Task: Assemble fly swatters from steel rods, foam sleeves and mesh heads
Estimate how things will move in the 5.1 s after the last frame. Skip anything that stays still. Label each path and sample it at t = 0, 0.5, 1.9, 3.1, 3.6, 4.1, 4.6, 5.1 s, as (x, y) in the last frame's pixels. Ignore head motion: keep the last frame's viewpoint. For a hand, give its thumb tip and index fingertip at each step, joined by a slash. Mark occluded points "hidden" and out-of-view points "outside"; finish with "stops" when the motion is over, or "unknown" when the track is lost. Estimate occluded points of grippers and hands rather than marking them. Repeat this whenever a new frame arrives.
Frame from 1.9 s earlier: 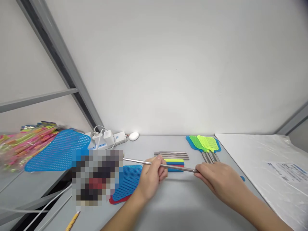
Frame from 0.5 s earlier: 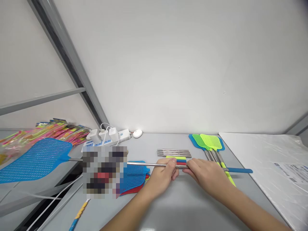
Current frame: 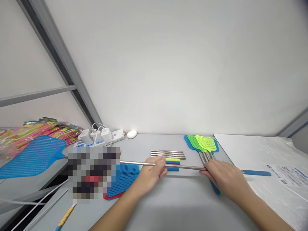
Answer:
blue telescopic fly swatter: (135, 163) (129, 150) (123, 164) (126, 160) (128, 156) (143, 153) (160, 171) (153, 167)
left hand: (165, 157)/(158, 173) (159, 145)/(157, 160) (156, 154)/(156, 173) (161, 156)/(162, 173) (133, 145)/(138, 159) (102, 139)/(113, 142) (152, 158)/(165, 169) (143, 152)/(154, 163)
right hand: (203, 170)/(211, 175) (211, 163)/(215, 163) (189, 176)/(193, 175) (186, 180)/(193, 183) (197, 170)/(200, 169) (207, 166)/(208, 162) (181, 182)/(185, 185) (183, 186)/(186, 195)

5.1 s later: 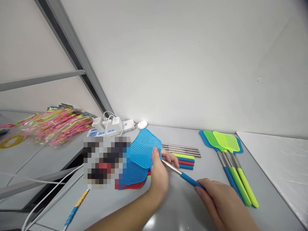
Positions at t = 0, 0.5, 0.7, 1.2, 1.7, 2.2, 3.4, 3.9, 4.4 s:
blue telescopic fly swatter: (165, 162) (169, 164) (169, 163) (241, 156) (233, 154) (234, 155) (233, 161) stops
blue foam sleeve: (185, 167) (185, 167) (185, 167) (185, 167) (185, 167) (185, 167) (188, 177) (226, 201) (212, 181)
telescopic steel rod: hidden hidden hidden hidden hidden hidden (181, 147) (186, 133) (204, 141)
left hand: (154, 145)/(167, 159) (161, 147)/(176, 162) (163, 147)/(178, 162) (201, 190)/(201, 196) (191, 174)/(188, 183) (190, 172)/(189, 181) (186, 183)/(181, 179) (220, 208)/(211, 198) (200, 183)/(202, 178)
right hand: (200, 189)/(202, 198) (198, 180)/(199, 204) (196, 185)/(197, 196) (254, 175)/(251, 175) (242, 165)/(240, 168) (239, 167)/(237, 168) (178, 145)/(178, 147) (190, 138)/(188, 137) unknown

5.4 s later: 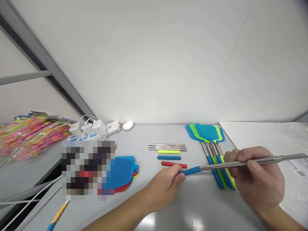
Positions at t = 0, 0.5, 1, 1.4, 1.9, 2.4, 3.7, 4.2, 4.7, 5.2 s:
blue foam sleeve: (188, 172) (184, 179) (174, 172) (166, 165) (166, 175) (168, 179) (89, 179) (88, 177) (165, 165) (180, 183)
telescopic steel rod: (250, 162) (211, 168) (206, 164) (189, 168) (189, 177) (188, 178) (90, 157) (90, 156) (171, 139) (191, 167)
blue mesh swatter head: (120, 173) (120, 173) (120, 173) (120, 173) (120, 173) (120, 173) (124, 175) (125, 161) (211, 129) (223, 140)
left hand: (185, 174)/(181, 184) (187, 182)/(184, 190) (176, 169)/(180, 170) (152, 147)/(166, 153) (150, 148)/(172, 161) (181, 175)/(182, 178) (95, 169)/(98, 178) (94, 167)/(88, 182) (170, 147)/(174, 162) (188, 172)/(192, 182)
right hand: (246, 158)/(242, 159) (204, 172)/(200, 171) (205, 165)/(207, 162) (194, 171)/(188, 171) (190, 179)/(187, 182) (191, 181)/(185, 180) (122, 175)/(131, 163) (117, 163)/(127, 165) (205, 137)/(211, 145) (214, 144)/(219, 158)

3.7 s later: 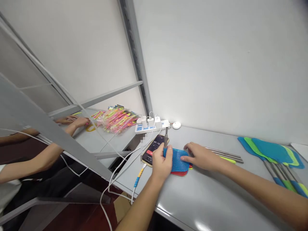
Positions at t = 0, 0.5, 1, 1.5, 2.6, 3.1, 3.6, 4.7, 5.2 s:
blue foam sleeve: (165, 153) (166, 151) (229, 161) (244, 184) (240, 181) (247, 183) (253, 191) (238, 183) (212, 157)
telescopic steel rod: (167, 138) (169, 137) (239, 141) (258, 174) (258, 172) (265, 174) (271, 180) (264, 178) (264, 159)
blue mesh swatter head: (179, 160) (184, 150) (293, 141) outside (303, 157) (304, 156) (305, 161) outside outside
left hand: (170, 147)/(170, 154) (172, 145)/(168, 154) (239, 147)/(240, 162) (256, 177)/(257, 189) (260, 177)/(251, 187) (265, 176)/(260, 190) (262, 177)/(264, 195) (265, 175)/(269, 193) (236, 162)/(228, 167)
right hand: (184, 159)/(186, 153) (182, 148)/(186, 153) (283, 148)/(291, 159) (298, 158)/(304, 176) (288, 160)/(276, 160) (283, 164)/(293, 180) (283, 170)/(292, 183) (267, 172)/(268, 183) outside/(307, 156)

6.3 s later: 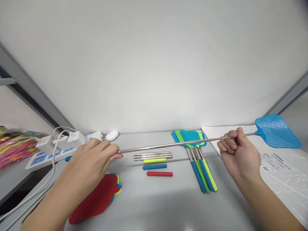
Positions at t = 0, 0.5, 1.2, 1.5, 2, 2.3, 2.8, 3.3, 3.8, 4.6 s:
blue foam sleeve: (79, 157) (65, 178) (49, 173) (44, 164) (35, 175) (23, 165) (31, 173) (33, 169) (52, 187) (95, 166)
telescopic steel rod: (176, 144) (172, 163) (177, 151) (167, 152) (161, 161) (152, 151) (146, 162) (141, 155) (144, 174) (164, 151)
blue mesh swatter head: (277, 132) (266, 150) (272, 136) (261, 141) (256, 149) (250, 140) (230, 154) (226, 143) (217, 160) (234, 139)
left hand: (120, 155)/(112, 160) (153, 169)/(143, 171) (136, 157)/(126, 166) (129, 151)/(119, 165) (131, 154)/(122, 171) (113, 147)/(105, 164) (124, 152)/(117, 168) (122, 150)/(116, 166) (147, 164)/(138, 177) (121, 149)/(114, 164)
right hand: (235, 127)/(231, 136) (187, 154)/(181, 161) (215, 136)/(213, 147) (216, 137)/(202, 139) (207, 147)/(190, 149) (230, 139)/(203, 138) (208, 145)/(192, 143) (215, 140)/(202, 135) (199, 154)/(183, 152) (220, 138)/(208, 135)

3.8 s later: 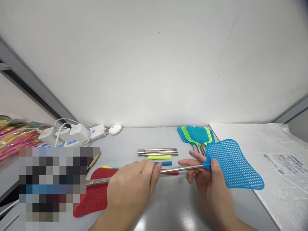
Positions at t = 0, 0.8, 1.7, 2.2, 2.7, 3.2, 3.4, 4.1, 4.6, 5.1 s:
blue foam sleeve: (48, 189) (96, 164) (160, 162) (153, 176) (168, 182) (228, 183) (229, 184) (214, 180) (213, 180) (214, 191)
telescopic steel rod: (149, 174) (171, 150) (197, 154) (190, 165) (194, 173) (216, 153) (215, 156) (202, 154) (203, 153) hidden
blue mesh swatter head: (233, 164) (255, 141) (250, 146) (243, 153) (254, 162) (203, 119) (200, 131) (193, 135) (195, 136) (196, 136)
left hand: (153, 164)/(143, 177) (124, 146)/(117, 161) (151, 160)/(146, 171) (127, 149)/(150, 157) (155, 166)/(166, 170) (180, 188)/(184, 178) (183, 194)/(187, 188) (183, 194)/(188, 194) (175, 184)/(180, 184) (161, 179)/(158, 181)
right hand: (212, 156)/(192, 151) (236, 138)/(221, 134) (227, 143)/(207, 141) (219, 149)/(198, 147) (200, 170)/(186, 168) (209, 143)/(211, 154) (205, 147)/(206, 143) (200, 148)/(203, 149) (199, 148)/(202, 146) (181, 153)/(181, 157)

